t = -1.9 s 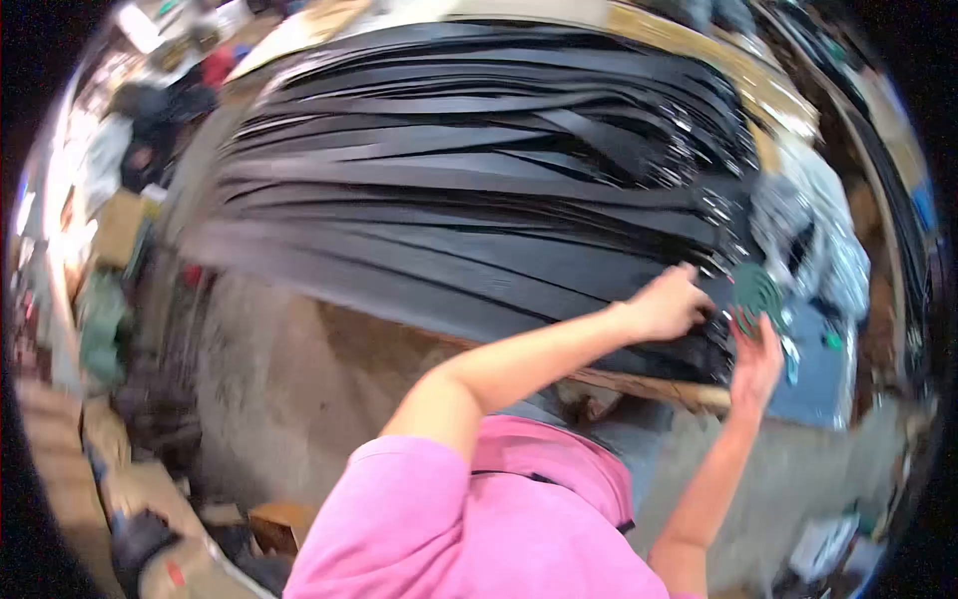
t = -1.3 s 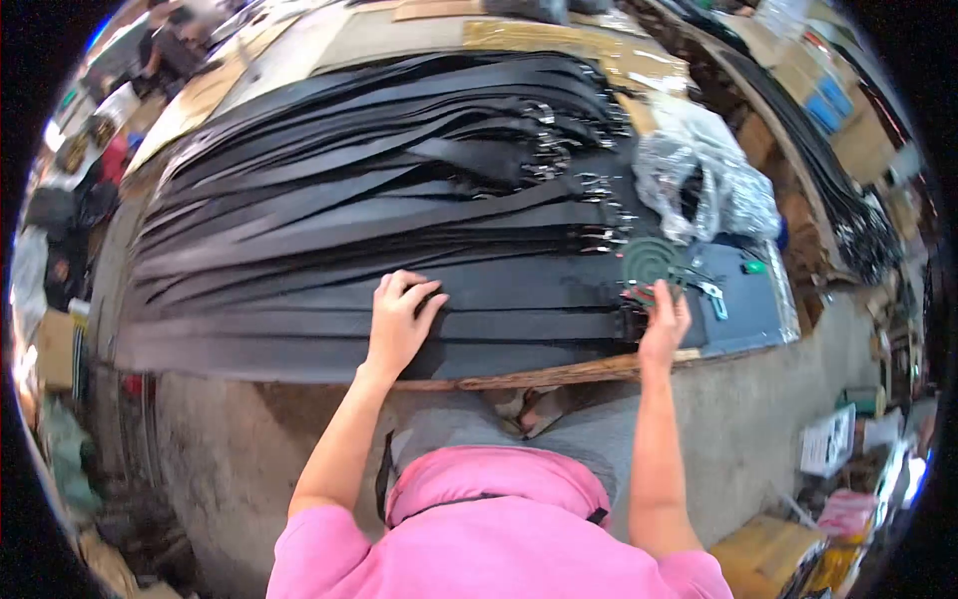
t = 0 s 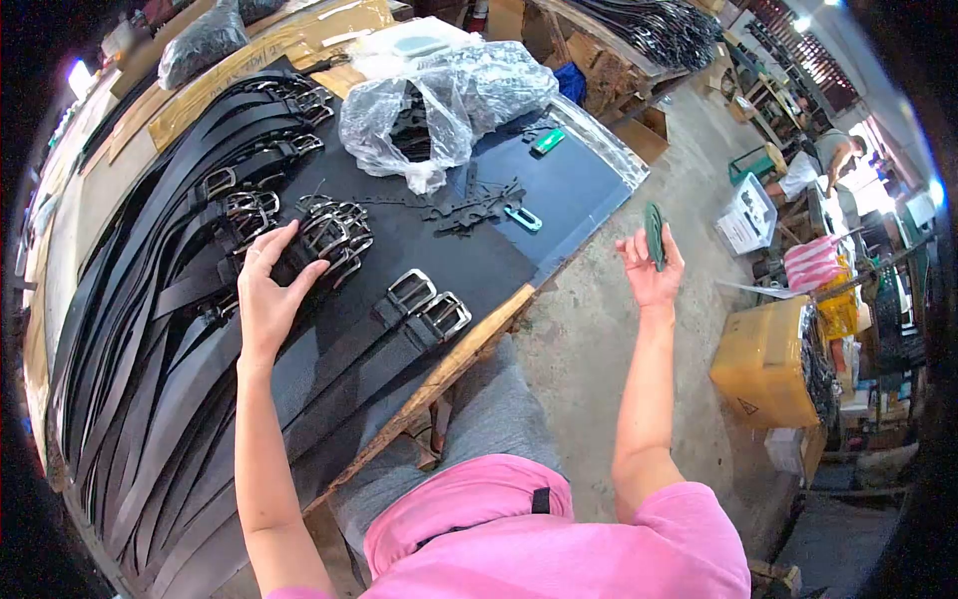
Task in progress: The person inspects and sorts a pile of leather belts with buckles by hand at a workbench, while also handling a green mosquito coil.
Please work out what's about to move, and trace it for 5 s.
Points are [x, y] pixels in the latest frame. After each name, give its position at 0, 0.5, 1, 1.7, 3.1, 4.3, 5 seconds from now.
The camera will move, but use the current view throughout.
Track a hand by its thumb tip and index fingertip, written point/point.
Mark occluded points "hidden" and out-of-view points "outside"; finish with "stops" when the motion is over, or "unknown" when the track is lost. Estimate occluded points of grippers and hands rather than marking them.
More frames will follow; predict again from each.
green mosquito coil: [654, 237] [620, 238] [416, 220] [305, 267] [310, 223] [333, 235] [326, 246]
black leather belt with buckle: [187, 359] [187, 359] [202, 384] [206, 386] [207, 374] stops
left hand: [313, 261]/[294, 224] [294, 282]/[279, 264] [304, 269]/[293, 260] [274, 288]/[271, 287] [283, 252]/[279, 250] [292, 266]/[288, 256] [295, 264]/[287, 265]
right hand: [657, 225]/[638, 223] [634, 239]/[619, 239] [431, 242]/[419, 241] [314, 282]/[310, 270] [318, 237]/[320, 232] [341, 251]/[343, 248] [333, 266]/[336, 259]

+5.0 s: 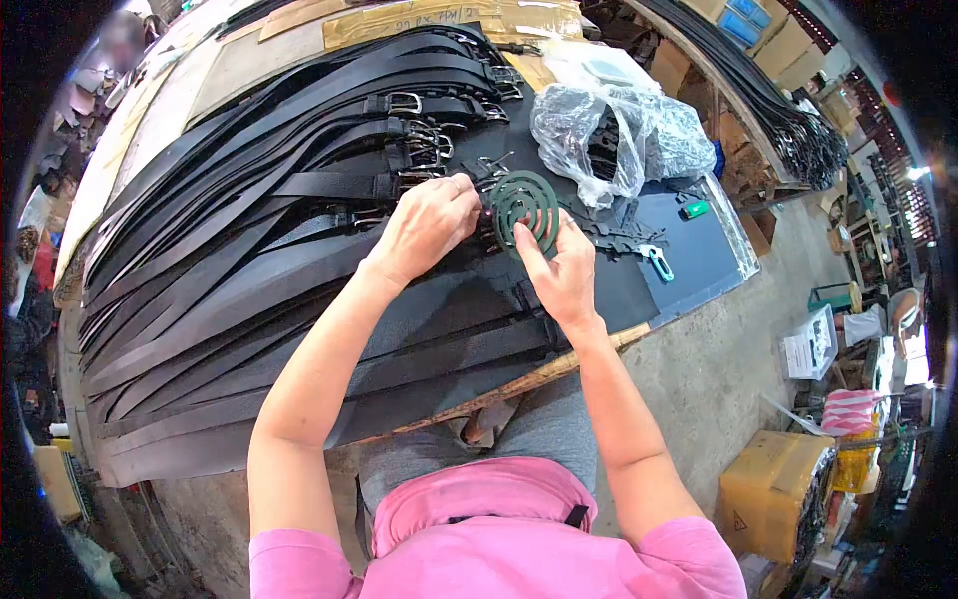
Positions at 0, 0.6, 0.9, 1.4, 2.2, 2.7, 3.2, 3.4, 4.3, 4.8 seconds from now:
green mosquito coil: [524, 211] [519, 210] [519, 211] [521, 210] [502, 201] [478, 202] [498, 190] [513, 186] [528, 189] [500, 195]
black leather belt with buckle: [284, 276] [284, 275] [284, 277] [283, 277] [275, 280] [262, 283] [261, 282] [268, 279] stops
left hand: [475, 212]/[468, 209] [473, 211]/[469, 206] [473, 212]/[470, 207] [472, 213]/[469, 207] [438, 204]/[434, 198] [437, 207]/[432, 202] [449, 225]/[440, 206] [459, 234]/[451, 205] [463, 193]/[455, 188] [448, 196]/[441, 197]
right hand: [522, 231]/[527, 226] [517, 230]/[524, 224] [517, 231]/[523, 223] [518, 230]/[524, 221] [502, 220]/[506, 213] [478, 217]/[482, 209] [496, 208]/[498, 204] [513, 203]/[515, 199] [524, 197]/[514, 196] [497, 206]/[499, 204]

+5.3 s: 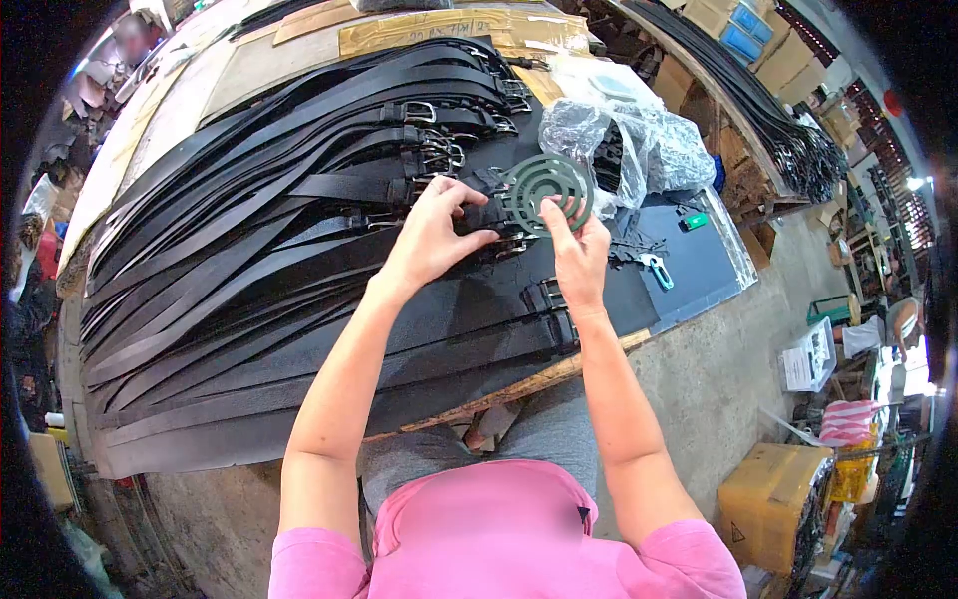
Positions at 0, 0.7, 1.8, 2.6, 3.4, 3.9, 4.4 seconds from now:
green mosquito coil: [551, 193] [542, 219] [543, 188] [530, 198] [517, 215] [537, 200] [613, 171]
black leather belt with buckle: [284, 271] [293, 272] [289, 273] [288, 272] [289, 271] [274, 277] [250, 312]
left hand: [492, 235]/[481, 207] [489, 211]/[480, 208] [490, 208]/[481, 196] [483, 197]/[474, 198] [470, 216]/[467, 213] [469, 234]/[460, 197] [369, 251]/[384, 222]
right hand: [547, 203]/[544, 201] [541, 233]/[542, 225] [542, 199]/[539, 201] [530, 210]/[530, 208] [519, 230]/[521, 219] [541, 212]/[533, 204] [641, 186]/[623, 193]

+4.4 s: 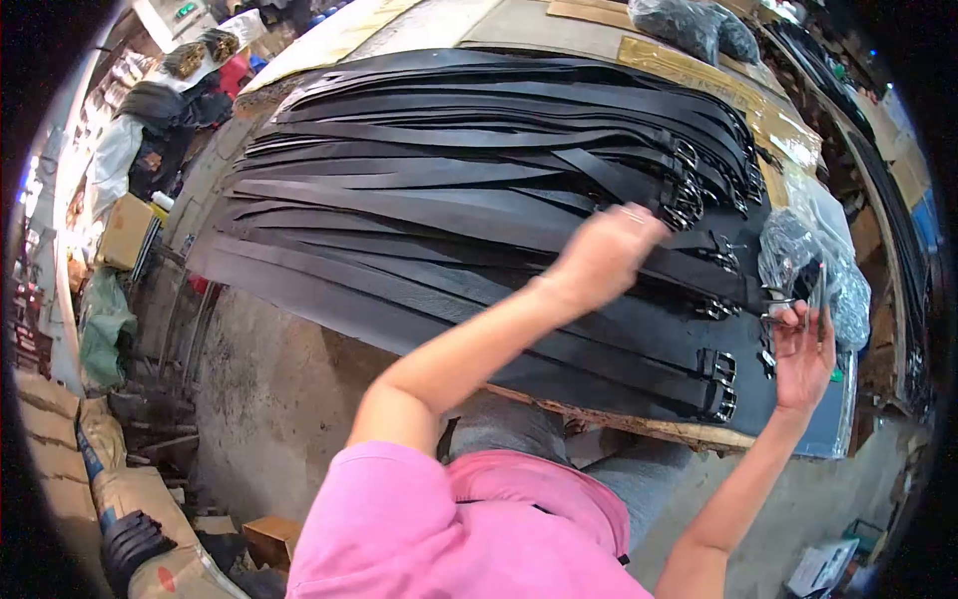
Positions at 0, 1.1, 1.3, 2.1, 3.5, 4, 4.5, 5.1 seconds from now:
green mosquito coil: [816, 297] [754, 354] [755, 358] [784, 387] [748, 315] [770, 326] [762, 329] [759, 325]
black leather belt with buckle: [472, 225] [562, 229] [562, 229] [558, 219] [572, 233] [571, 231] [566, 219] [572, 221]
left hand: [626, 244]/[652, 231] [244, 240]/[250, 214] [272, 224]/[268, 203] [721, 300]/[724, 292] [720, 290]/[716, 285] [730, 297]/[733, 289] stops
right hand: [827, 321]/[815, 318] [764, 361]/[752, 352] [761, 368]/[755, 360] [783, 400]/[779, 390] [744, 330]/[747, 328] [763, 337]/[763, 336] [755, 340]/[756, 337] [750, 337]/[753, 337]

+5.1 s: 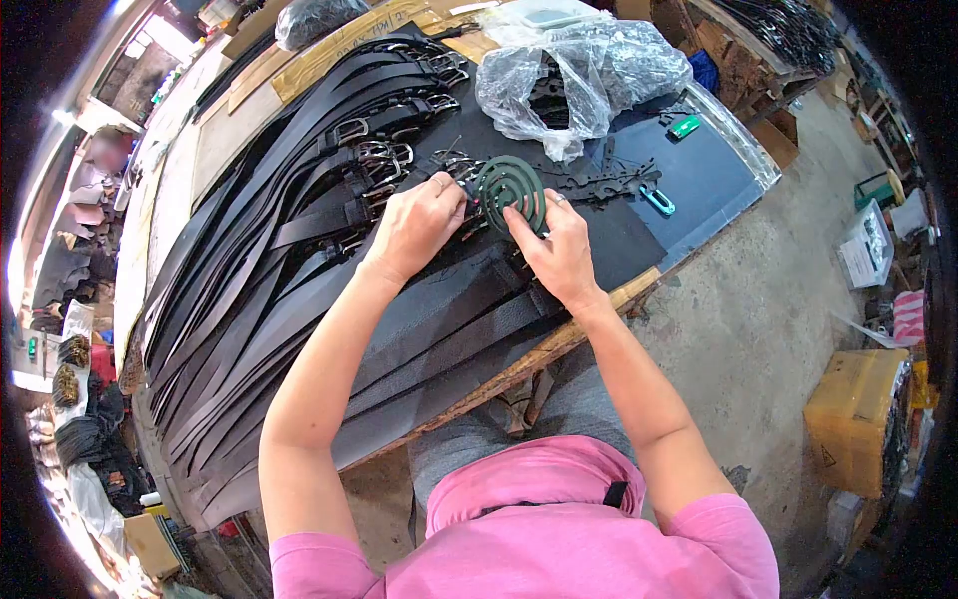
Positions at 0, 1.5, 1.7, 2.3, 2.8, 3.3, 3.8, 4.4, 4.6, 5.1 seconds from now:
green mosquito coil: [510, 196] [469, 192] [473, 185] [526, 163] [513, 169] [501, 174] [493, 173] [489, 171] [491, 163] [484, 170]
left hand: [460, 205]/[457, 201] [431, 206]/[425, 203] [428, 201]/[424, 199] [473, 180]/[454, 178] [466, 172]/[448, 178] [454, 172]/[440, 178] [450, 178]/[438, 181] stops
right hand: [512, 216]/[517, 211] [474, 210]/[485, 204] [480, 203]/[487, 199] [526, 177]/[528, 177] unknown

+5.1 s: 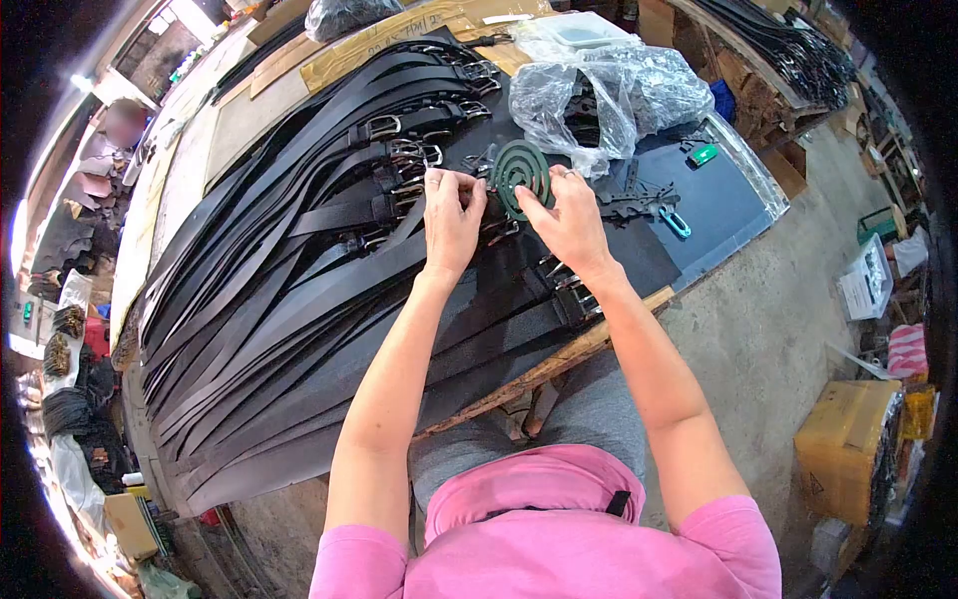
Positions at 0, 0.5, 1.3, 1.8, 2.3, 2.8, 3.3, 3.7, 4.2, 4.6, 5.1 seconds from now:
green mosquito coil: [519, 180] [542, 172] [749, 265] [695, 207] [529, 181] [494, 179] [482, 189] [476, 188] [524, 177] [522, 199] [509, 204]
black leather belt with buckle: [314, 294] [316, 291] [299, 322] stops
black leather belt with buckle: hidden [324, 274] [303, 275] [288, 276] [285, 287] [285, 279] [282, 282] [283, 281] [282, 279] [290, 283] [290, 284]
left hand: [481, 185]/[470, 188] [480, 226]/[471, 193] [451, 184]/[451, 191] [427, 172]/[426, 174] [444, 207]/[442, 204] [447, 196]/[436, 196] [421, 203]/[416, 206] [421, 204]/[415, 207] [459, 227]/[437, 213] [475, 227]/[462, 229] [459, 209]/[448, 211]
right hand: [522, 194]/[532, 196] [545, 186]/[551, 186] [768, 262]/[754, 264] [704, 225]/[696, 224] [538, 191]/[528, 192] [493, 188]/[491, 190] [483, 200]/[484, 196] [479, 201]/[482, 197] [523, 185]/[517, 185] [523, 214]/[525, 214] [513, 219]/[516, 213]

